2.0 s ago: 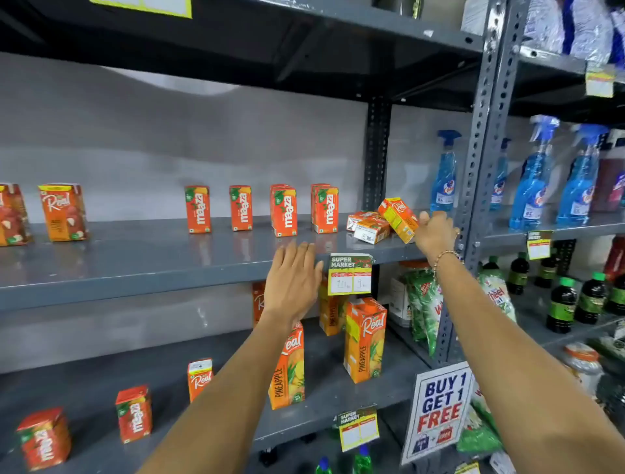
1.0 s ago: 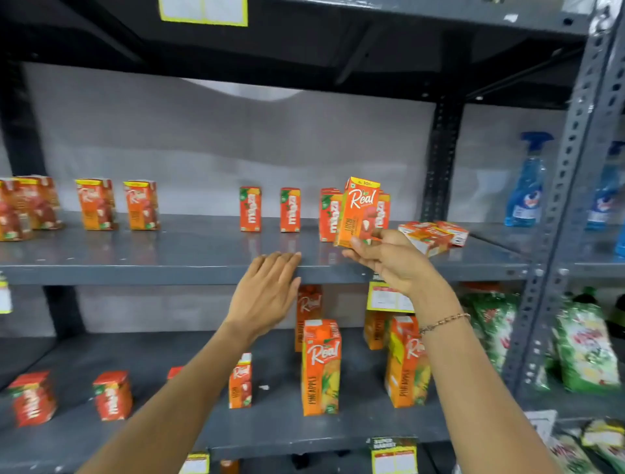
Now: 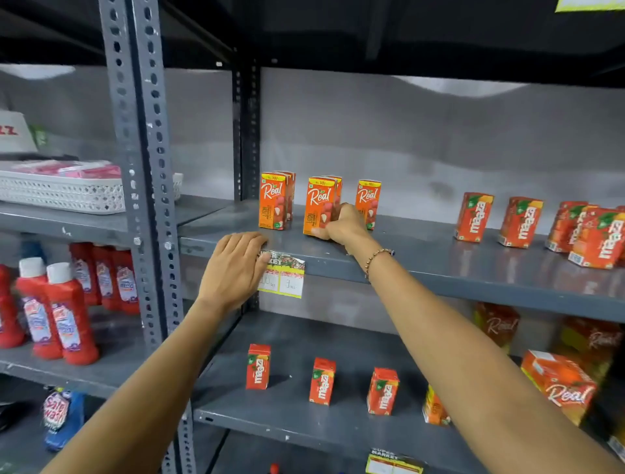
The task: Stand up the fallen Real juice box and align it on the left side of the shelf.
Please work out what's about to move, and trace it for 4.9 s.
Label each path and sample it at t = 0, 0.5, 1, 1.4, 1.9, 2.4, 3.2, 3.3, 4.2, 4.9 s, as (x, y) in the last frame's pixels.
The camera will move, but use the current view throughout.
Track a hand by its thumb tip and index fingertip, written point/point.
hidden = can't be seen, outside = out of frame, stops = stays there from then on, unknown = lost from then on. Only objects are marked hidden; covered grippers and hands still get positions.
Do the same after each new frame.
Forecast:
small orange Real juice box: outside outside outside outside outside outside outside (597, 238) (356, 210) (353, 210)
left hand: (266, 247)/(259, 245) (263, 247)/(259, 240) (286, 248)/(283, 248) (449, 280)/(433, 269) outside/(597, 295) (615, 312)/(594, 291) (523, 292)/(499, 279) (481, 286)/(460, 276) (332, 258)/(326, 248) (365, 259)/(361, 253)
right hand: (306, 228)/(326, 216) (304, 225)/(322, 210) (340, 228)/(347, 215) (504, 249)/(500, 236) outside outside outside (595, 281)/(599, 251) (348, 231)/(363, 206) (399, 237)/(403, 220)

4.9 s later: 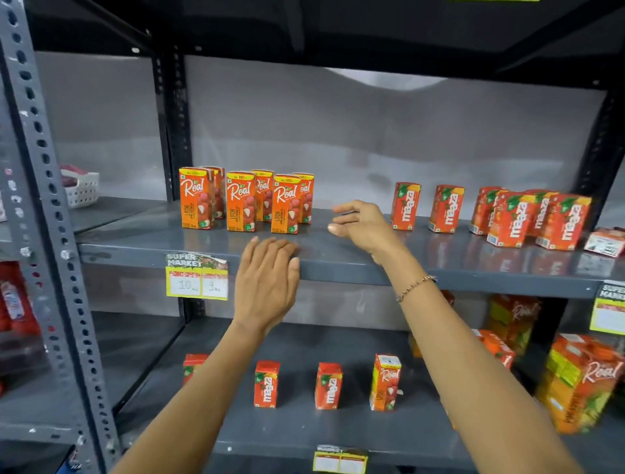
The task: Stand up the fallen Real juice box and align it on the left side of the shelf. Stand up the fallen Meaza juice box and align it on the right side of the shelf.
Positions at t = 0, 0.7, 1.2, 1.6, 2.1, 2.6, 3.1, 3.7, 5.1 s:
small red Maaza juice box: (605, 242) (610, 244) (600, 243) (599, 241) (609, 229) outside (440, 206) (410, 212) (412, 213)
left hand: (290, 253)/(289, 247) (520, 279)/(501, 269) (532, 278)/(515, 268) (534, 279)/(515, 267) (532, 284)/(514, 269) (479, 273)/(460, 264) (364, 269)/(351, 256) (365, 268)/(351, 256) (568, 281)/(545, 267)
right hand: (329, 229)/(334, 211) outside (608, 231)/outside (608, 236)/(621, 238) (611, 241)/outside (609, 247)/(617, 243) (432, 233)/(442, 222) (402, 232)/(411, 223) outside

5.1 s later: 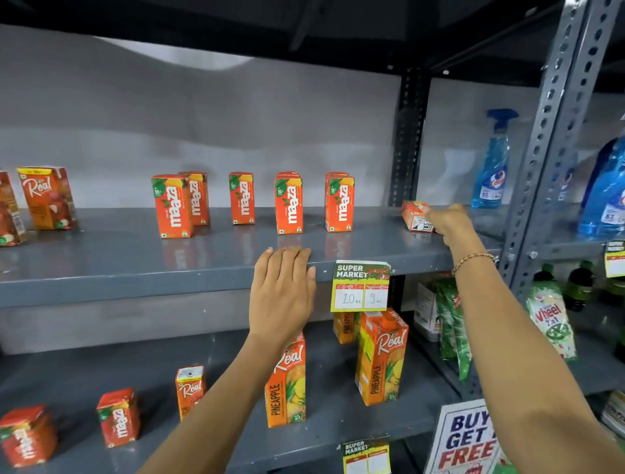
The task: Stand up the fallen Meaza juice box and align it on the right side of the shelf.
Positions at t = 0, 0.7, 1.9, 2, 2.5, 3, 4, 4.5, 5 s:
small red Maaza juice box: (173, 206) (173, 206) (173, 206) (173, 206) (177, 202) (187, 202) stops
small red Maaza juice box: (418, 216) (414, 208) (241, 206) (240, 206) (239, 204) (248, 203) (242, 204) stops
left hand: (308, 265)/(299, 252) (306, 268)/(297, 254) (103, 272)/(107, 275) (93, 243)/(95, 271) (197, 225)/(155, 207) (203, 225)/(170, 206) stops
right hand: (421, 209)/(435, 213) (400, 230)/(414, 221) (218, 229)/(241, 218) (216, 229)/(240, 218) (209, 223)/(241, 209) (220, 221)/(253, 209) stops

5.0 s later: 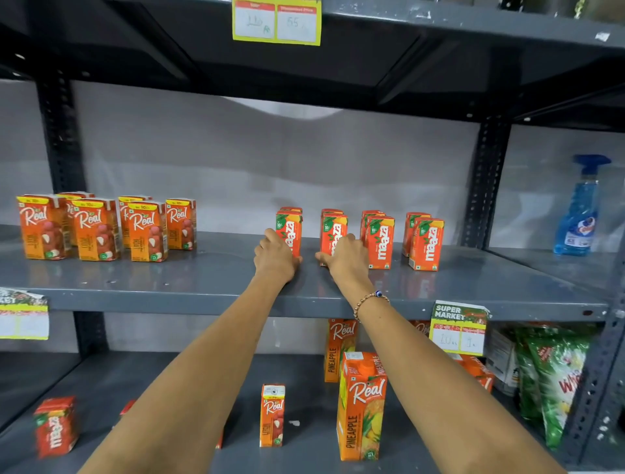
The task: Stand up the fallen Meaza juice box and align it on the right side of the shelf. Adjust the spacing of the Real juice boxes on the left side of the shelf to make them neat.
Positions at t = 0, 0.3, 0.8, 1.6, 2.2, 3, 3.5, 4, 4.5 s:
small orange Real juice box: (96, 230) (96, 230) (89, 227) (117, 224) (122, 224) (120, 224) (116, 224) (110, 230) (110, 230)
small orange Real juice box: (147, 232) (147, 232) (147, 230) (182, 228) (178, 227) (176, 227) stops
left hand: (301, 256)/(272, 236) (252, 250)/(241, 249) (86, 257)/(77, 246) (122, 251)/(85, 224) (129, 253)/(99, 229) (129, 251)/(99, 228) (128, 249)/(93, 227) (166, 251)/(138, 236) (172, 247)/(143, 232)
right hand: (315, 253)/(343, 242) (307, 264)/(327, 261) (126, 250)/(146, 247) (140, 250)/(185, 235) (140, 250)/(181, 233) (136, 250)/(178, 231) (138, 248)/(184, 237) (257, 263)/(300, 249) (265, 252)/(298, 239)

